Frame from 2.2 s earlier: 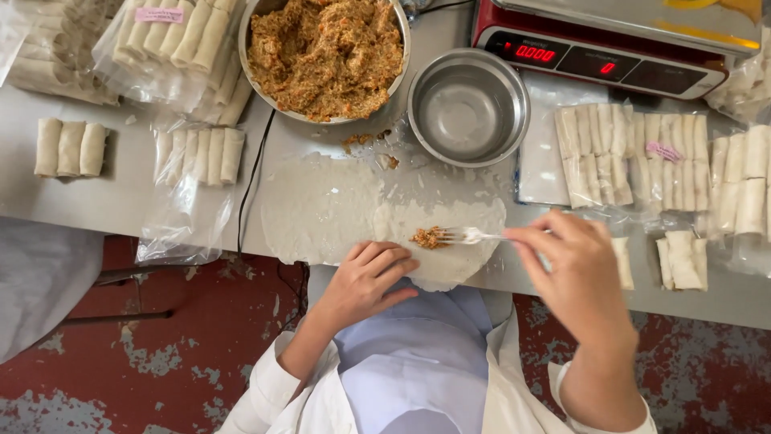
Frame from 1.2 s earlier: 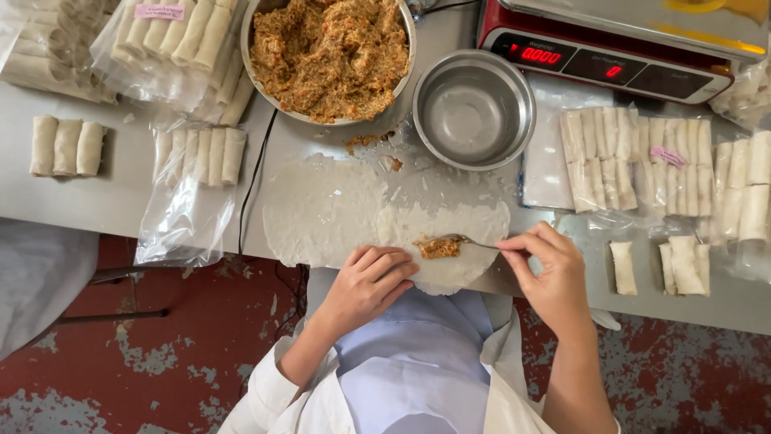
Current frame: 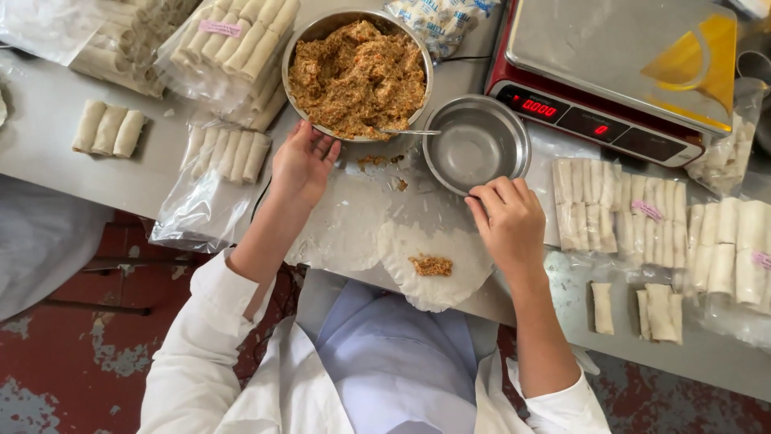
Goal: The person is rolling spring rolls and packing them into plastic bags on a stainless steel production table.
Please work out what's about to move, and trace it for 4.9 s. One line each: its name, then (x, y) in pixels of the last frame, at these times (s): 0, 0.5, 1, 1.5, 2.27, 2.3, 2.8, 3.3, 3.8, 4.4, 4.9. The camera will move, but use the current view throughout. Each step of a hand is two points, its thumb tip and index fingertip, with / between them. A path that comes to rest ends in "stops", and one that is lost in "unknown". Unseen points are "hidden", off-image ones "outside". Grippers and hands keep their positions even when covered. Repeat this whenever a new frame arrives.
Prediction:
steel bowl of orange filling: (358, 76) (376, 88) (375, 97) stops
left hand: (303, 123)/(307, 127) (351, 145)/(363, 159) (411, 279)/(418, 258) (434, 272)/(432, 268) (429, 278)/(430, 269) (430, 273)/(431, 262) (430, 270)/(427, 261) (419, 270)/(424, 240) (409, 260)/(422, 240) (438, 258)/(439, 259) (435, 263)/(439, 256)
right hand: (468, 197)/(474, 198) (473, 197)/(478, 198) (442, 272)/(444, 256) (438, 276)/(441, 269) (447, 245)/(451, 246) (449, 241)/(453, 242) (438, 272)/(441, 262) (452, 279)/(469, 250) (461, 275)/(467, 247) (449, 263)/(449, 254) (445, 258)/(440, 248)

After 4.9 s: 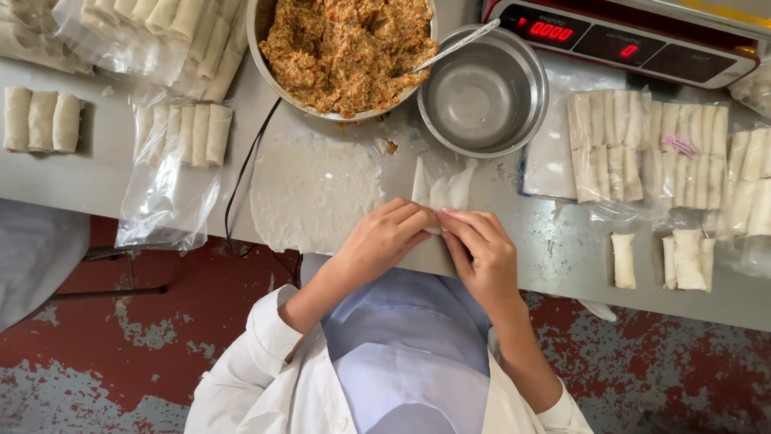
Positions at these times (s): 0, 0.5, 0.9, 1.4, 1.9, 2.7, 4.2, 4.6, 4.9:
spring roll (wrapper with filling): (437, 222) (441, 215) (440, 203) (441, 194) (448, 182) (447, 182) (559, 253) stops
left hand: (432, 232)/(436, 224) (438, 219)/(427, 214) (441, 212)/(427, 204) (430, 190)/(426, 194) (425, 183)/(426, 180) (431, 180)/(434, 173) (545, 282)/(557, 268) (550, 267)/(565, 251) (555, 273)/(571, 256)
right hand: (442, 227)/(436, 218) (451, 220)/(447, 216) (441, 208)/(447, 205) (451, 198)/(452, 194) (457, 193)/(456, 182) (453, 189)/(456, 176) (652, 277)/(669, 264) (625, 270)/(638, 254) (628, 269)/(646, 261)

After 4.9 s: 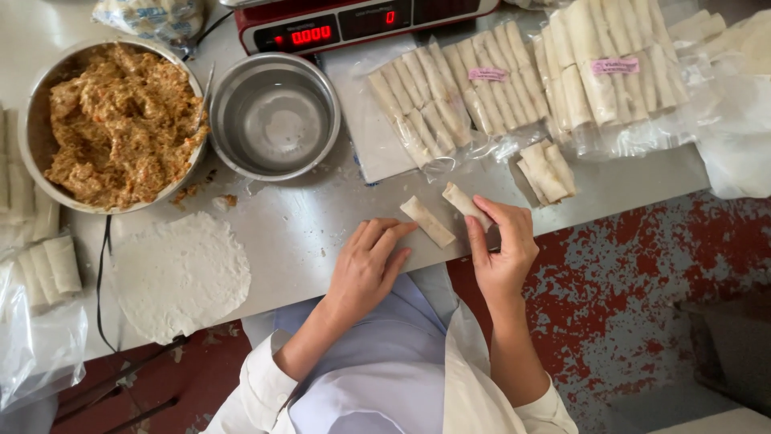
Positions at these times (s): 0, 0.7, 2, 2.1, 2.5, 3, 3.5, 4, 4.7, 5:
spring roll (wrapper with filling): (428, 222) (428, 222) (428, 222) (428, 222) (428, 222) (428, 222) (428, 222) (434, 224) (432, 263) (432, 259)
spring roll: (466, 206) (461, 202) (450, 215) (450, 215) (450, 215) (450, 215) (450, 215) (450, 215) (457, 214) (460, 230)
unlabeled clear bag of spring rolls: (419, 105) (419, 105) (317, 261) stops
left hand: (409, 247)/(415, 226) (393, 252)/(397, 231) (252, 283)/(246, 264) (263, 278)/(254, 256) (335, 298)/(298, 238) (341, 294)/(310, 236) (344, 301)/(319, 249) (421, 313)/(423, 281) (420, 257)/(439, 242) (419, 255)/(434, 234)
right hand: (469, 214)/(478, 200) (469, 206)/(470, 201) (372, 258)/(382, 241) (378, 264)/(390, 258) (343, 254)/(333, 241) (335, 267)/(323, 254) (416, 238)/(415, 219) (429, 234)/(429, 214) (460, 225)/(467, 207) (457, 232)/(463, 222)

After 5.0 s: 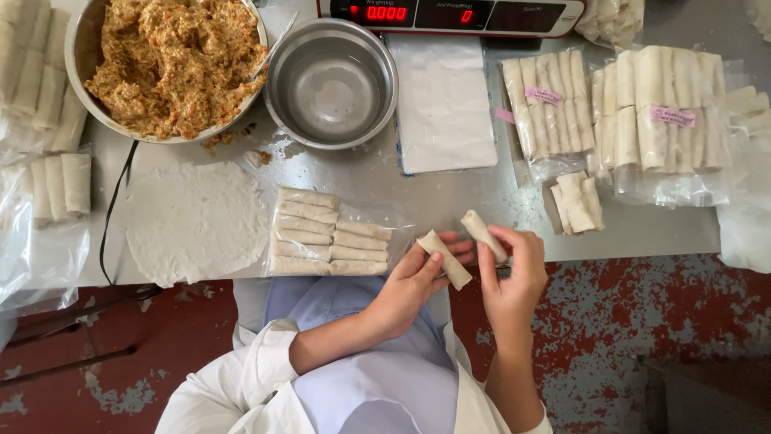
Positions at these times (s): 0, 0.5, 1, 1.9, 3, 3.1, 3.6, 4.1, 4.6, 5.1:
spring roll (wrapper with filling): (445, 259) (442, 259) (432, 252) (444, 269) (392, 230) (389, 230) hidden hidden hidden hidden
spring roll: (484, 236) (457, 254) (447, 254) (461, 282) (405, 221) (401, 221) hidden hidden hidden hidden
left hand: (438, 252)/(456, 235) (446, 252)/(461, 232) (456, 259)/(464, 241) (437, 318)/(434, 241) (393, 200)/(397, 212) (393, 196)/(397, 210) (397, 205)/(404, 212) (325, 201)/(332, 172) (304, 242)/(300, 196) (308, 245)/(300, 197)
right hand: (482, 237)/(490, 229) (438, 275)/(459, 251) (459, 286)/(455, 263) (462, 293)/(455, 268) (387, 233)/(402, 218) (384, 229)/(398, 219) (395, 238)/(406, 216) (404, 234)/(403, 202) (368, 251)/(353, 201) (343, 250)/(320, 215)

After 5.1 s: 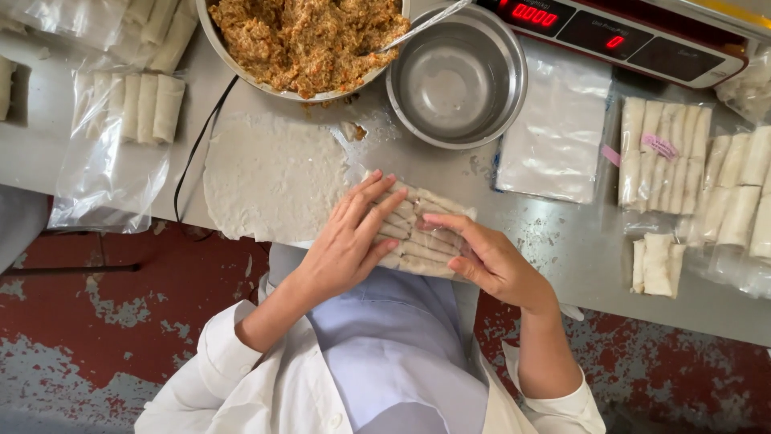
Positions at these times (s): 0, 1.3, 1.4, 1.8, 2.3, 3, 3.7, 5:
unlabeled clear bag of spring rolls: (410, 229) (406, 226) (406, 227) (398, 234) (386, 242) (473, 254) outside outside
left hand: (401, 241)/(407, 190) (426, 291)/(440, 244) (429, 287)/(444, 235) (450, 278)/(436, 206) (353, 236)/(345, 175) (353, 241)/(364, 209) (376, 255)/(395, 248) (394, 265)/(409, 259)
right hand: (445, 259)/(425, 215) (489, 299)/(488, 234) (501, 302)/(500, 237) (496, 286)/(516, 224) (505, 264)/(515, 217) (564, 202)/(538, 204) outside outside

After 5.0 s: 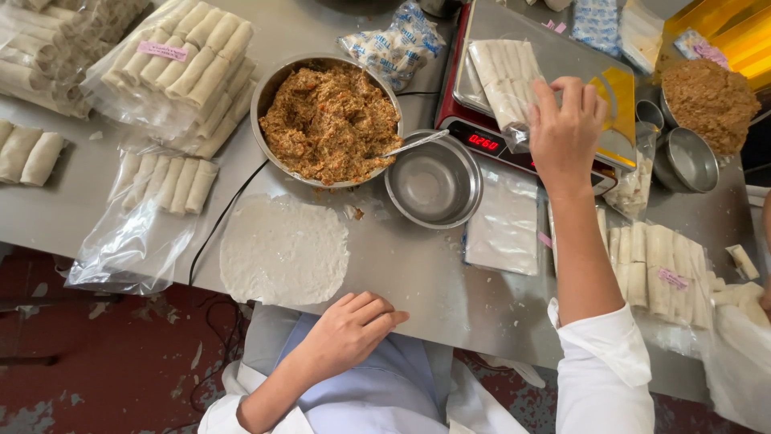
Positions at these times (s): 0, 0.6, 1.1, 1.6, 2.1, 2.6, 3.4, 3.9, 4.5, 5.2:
unlabeled clear bag of spring rolls: (508, 84) (496, 282) (427, 294) (417, 298) (426, 293) stops
small bunch of spring rolls: hidden hidden hidden hidden hidden hidden hidden (452, 287) (465, 297) (530, 306)
left hand: (391, 320)/(403, 315) (384, 293)/(394, 282) (413, 313)/(416, 271) (375, 288)/(369, 247) (425, 309)/(432, 278) (458, 309)/(456, 269) (437, 313)/(447, 279) (424, 336)/(439, 312) (424, 331)/(438, 307) (422, 328)/(439, 307)
right hand: (537, 103)/(537, 86) (547, 267)/(530, 247) (486, 319)/(485, 323) (498, 329)/(496, 294) (473, 313)/(475, 293) (469, 309)/(476, 281) (458, 309)/(465, 287) (460, 305)/(467, 279) (470, 323)/(481, 287) (515, 311)/(537, 288)

